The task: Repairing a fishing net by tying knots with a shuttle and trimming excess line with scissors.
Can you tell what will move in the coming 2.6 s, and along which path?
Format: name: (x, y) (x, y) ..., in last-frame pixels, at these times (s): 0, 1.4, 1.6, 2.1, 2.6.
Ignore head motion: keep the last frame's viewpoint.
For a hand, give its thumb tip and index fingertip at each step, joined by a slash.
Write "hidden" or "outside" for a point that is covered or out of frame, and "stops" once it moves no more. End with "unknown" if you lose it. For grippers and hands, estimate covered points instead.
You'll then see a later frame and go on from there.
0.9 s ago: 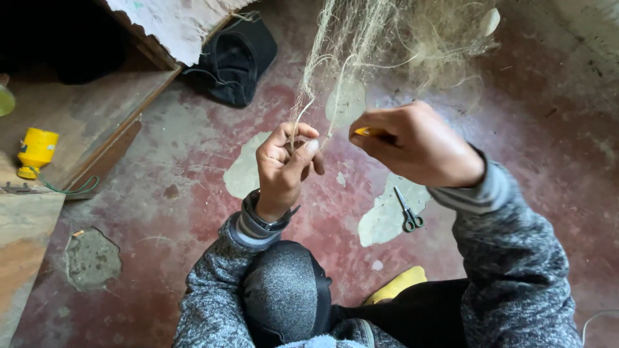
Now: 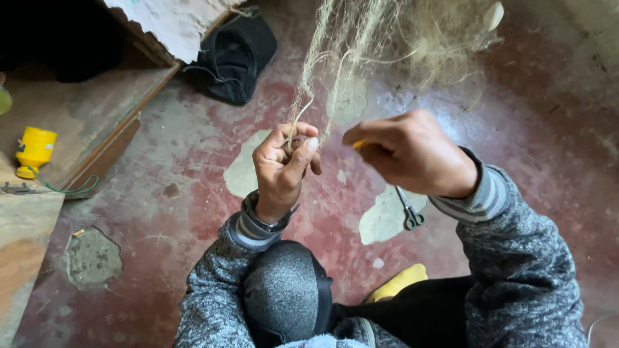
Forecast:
pale fishing net with cord: (346, 54) (346, 59) (347, 58) (364, 62) (364, 57)
small yellow netting shuttle: (361, 144) (397, 150) (397, 156) (381, 146) (397, 147)
left hand: (313, 140)/(316, 135) (312, 151)/(313, 143) (306, 146)/(308, 150) (307, 146)/(302, 159) (312, 145)/(304, 155)
right hand: (360, 138)/(345, 143) (379, 155)/(373, 146) (379, 156)/(369, 150) (358, 155)/(356, 157) (375, 153)/(374, 157)

